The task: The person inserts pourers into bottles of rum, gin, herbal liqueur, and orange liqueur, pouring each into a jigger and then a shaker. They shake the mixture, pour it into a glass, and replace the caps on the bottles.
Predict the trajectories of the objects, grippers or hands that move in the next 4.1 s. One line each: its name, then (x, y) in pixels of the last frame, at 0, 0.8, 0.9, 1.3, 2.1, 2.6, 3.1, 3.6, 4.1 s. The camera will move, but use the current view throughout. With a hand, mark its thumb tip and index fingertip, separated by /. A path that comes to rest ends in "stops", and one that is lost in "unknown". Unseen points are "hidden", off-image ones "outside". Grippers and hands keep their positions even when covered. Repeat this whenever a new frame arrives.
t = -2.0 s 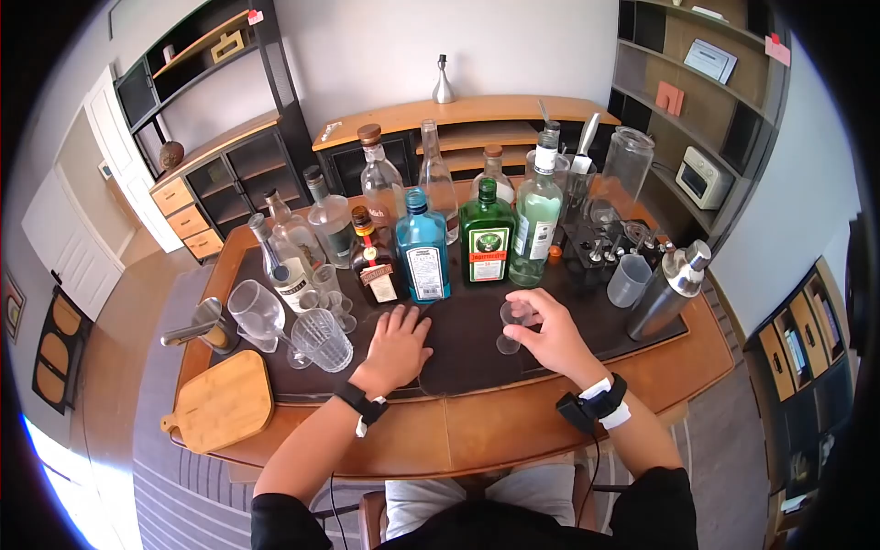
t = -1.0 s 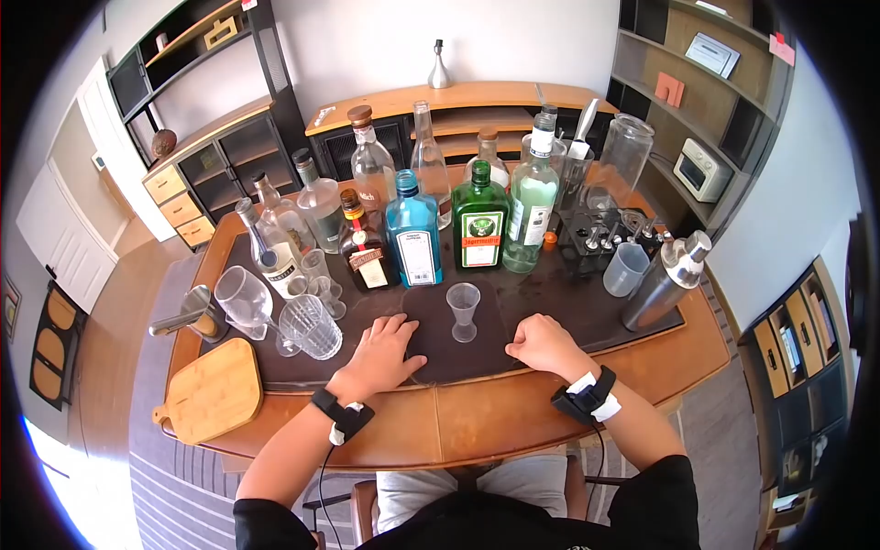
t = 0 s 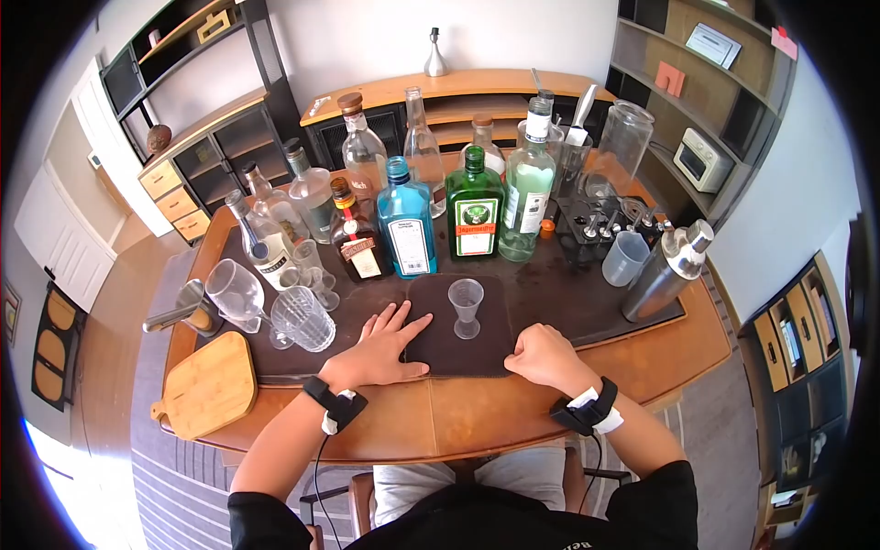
clear plastic jigger: (466, 307) (469, 304) (467, 302) (458, 301) (440, 303) (451, 300) stops
left hand: (426, 374)/(427, 317) (476, 321)/(461, 293) (472, 319)/(456, 290) (467, 321)/(460, 288) (458, 300)/(429, 302) (461, 313)/(440, 293) (453, 331)/(433, 298) (389, 411)/(387, 429) (410, 409)/(399, 433)
right hand: (513, 361)/(523, 364) (490, 336)/(491, 321) (490, 335)/(490, 318) (460, 301)/(467, 276) (505, 342)/(513, 323) (517, 339)/(525, 329) (526, 319)/(529, 311) (588, 236)/(583, 228) (621, 176)/(624, 179)

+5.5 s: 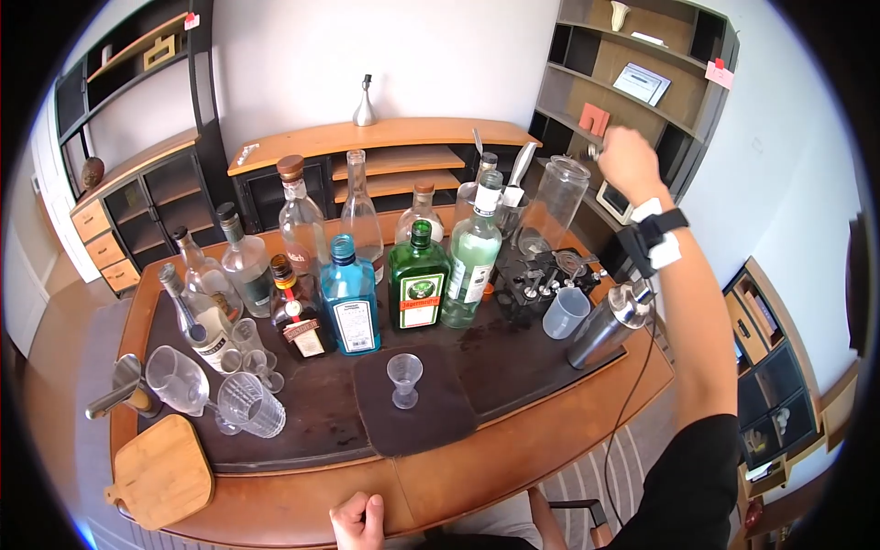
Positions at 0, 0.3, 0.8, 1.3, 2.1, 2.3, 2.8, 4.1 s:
metal pourer with black stopper: (595, 151) (596, 114) (467, 451) (465, 458) (580, 212) (541, 147) (507, 140) (495, 166)
left hand: (379, 497)/(372, 515) (371, 490)/(367, 496) (424, 465)/(424, 449) (417, 448)/(442, 453) (481, 267)/(464, 238) (494, 214)/(465, 168) (503, 194)/(498, 187) (506, 192)/(503, 187)
right hand: (609, 145)/(611, 146) (645, 127)/(622, 152) (508, 430)/(507, 457) (484, 477)/(481, 452) (607, 198)/(587, 198) (556, 130)/(547, 139) (507, 129)/(510, 133) (492, 166)/(494, 168)

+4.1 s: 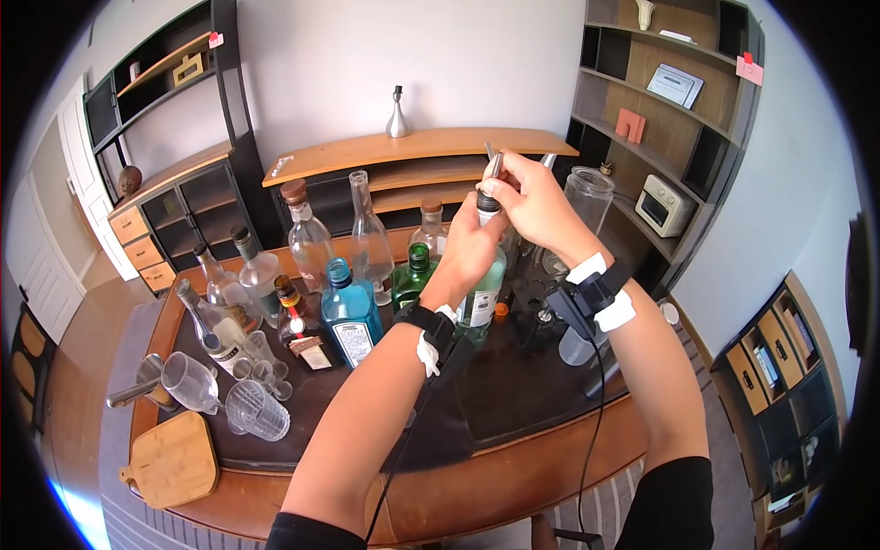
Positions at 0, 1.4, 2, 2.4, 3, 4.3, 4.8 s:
metal pourer with black stopper: (491, 184) (484, 180) (460, 167) (616, 186) (602, 121) (507, 144) (449, 157)
pale green Bacardi rum bottle: (480, 291) (493, 295) (537, 338) (565, 355) (551, 390) (485, 376) (464, 390)
left hand: (505, 212)/(503, 206) (516, 210)/(503, 216) (528, 196)/(526, 250) (675, 276)/(627, 272) (592, 423)/(586, 305) (526, 398)/(486, 301) (400, 381)/(509, 336)
right hand: (486, 184)/(490, 186) (530, 319)/(528, 301) (545, 391)/(533, 364) (505, 424)/(570, 342) (627, 470)/(494, 424) (458, 471)/(532, 389) (459, 523)/(489, 434)

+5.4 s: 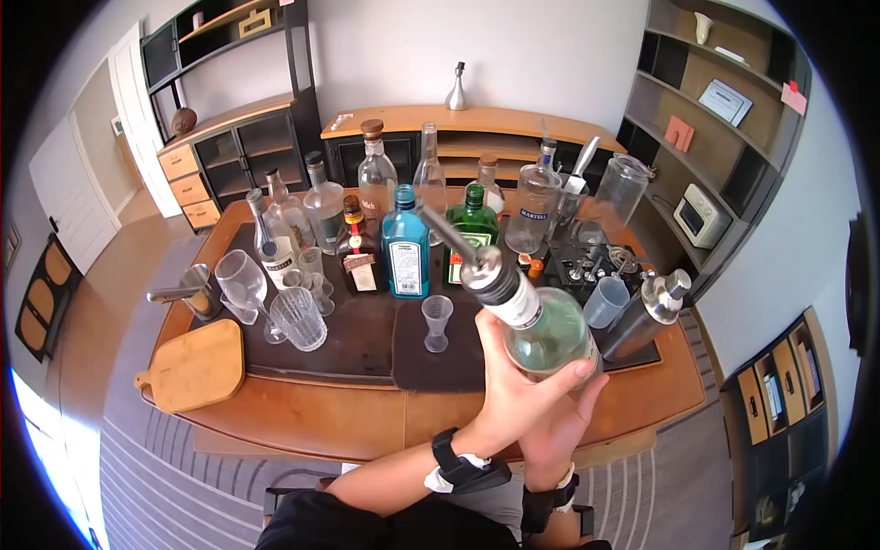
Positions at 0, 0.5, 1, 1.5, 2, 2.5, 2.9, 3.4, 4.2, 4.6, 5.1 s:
metal pourer with black stopper: (469, 256) (443, 258) (501, 281) (509, 308) (504, 328) (499, 317) (487, 323) (487, 326) (490, 319) stops
pale green Bacardi rum bottle: (545, 331) (549, 331) (587, 331) (601, 345) (591, 349) (573, 351) (572, 350) (577, 349) (584, 339) stops
left hand: (586, 367)/(508, 288) (564, 341)/(516, 296) (438, 342)/(398, 290) (437, 337)/(436, 304) (424, 342)/(433, 308) (433, 336)/(428, 300) (434, 343)/(436, 313) stops
right hand: (613, 379)/(558, 336) (603, 372)/(572, 329) (636, 351)/(616, 314) (646, 354)/(628, 324) (634, 353)/(618, 329) (612, 351)/(594, 334) (611, 348)/(598, 333) (616, 346)/(605, 330) (627, 336)/(617, 318) unknown

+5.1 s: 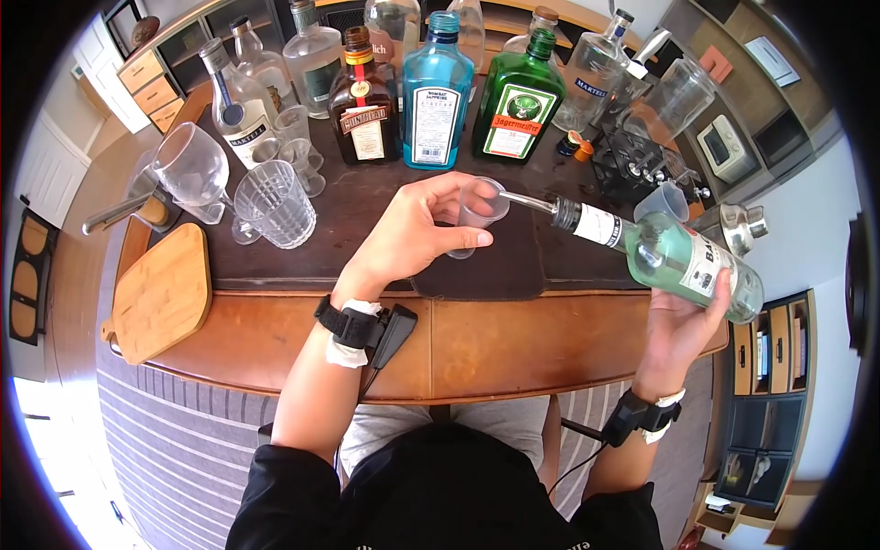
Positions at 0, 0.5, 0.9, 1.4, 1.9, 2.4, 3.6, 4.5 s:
pale green Bacardi rum bottle: (674, 257) (676, 258) (678, 259) (670, 257) (654, 262) (658, 262) (666, 264) (670, 262)

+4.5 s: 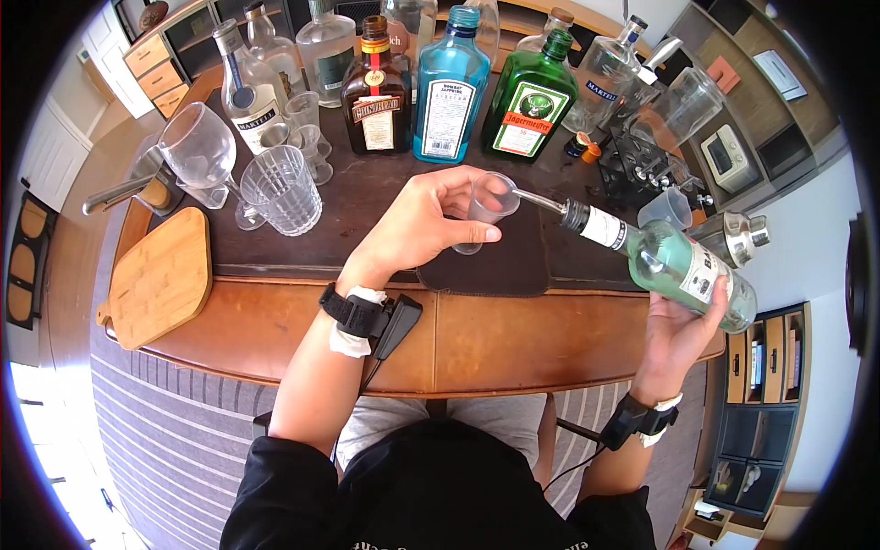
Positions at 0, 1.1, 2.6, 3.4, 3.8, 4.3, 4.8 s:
metal pourer with black stopper: (562, 209) (563, 209) (581, 161) (661, 14) (747, 140) (716, 51) (675, 39)
pale green Bacardi rum bottle: (674, 265) (677, 265) (666, 257) (670, 174) (698, 204) (653, 126) (621, 112)
left hand: (494, 236)/(500, 191) (495, 238)/(501, 193) (497, 245)/(472, 157) (705, 247)/(679, 134) (678, 237)/(676, 149) (461, 318)/(462, 303) (391, 340)/(382, 354)
right hand: (724, 278)/(707, 251) (729, 276)/(711, 249) (711, 285)/(693, 252) (673, 232)/(612, 214) (688, 226)/(734, 162) (652, 106)/(671, 94) (619, 99)/(638, 78)

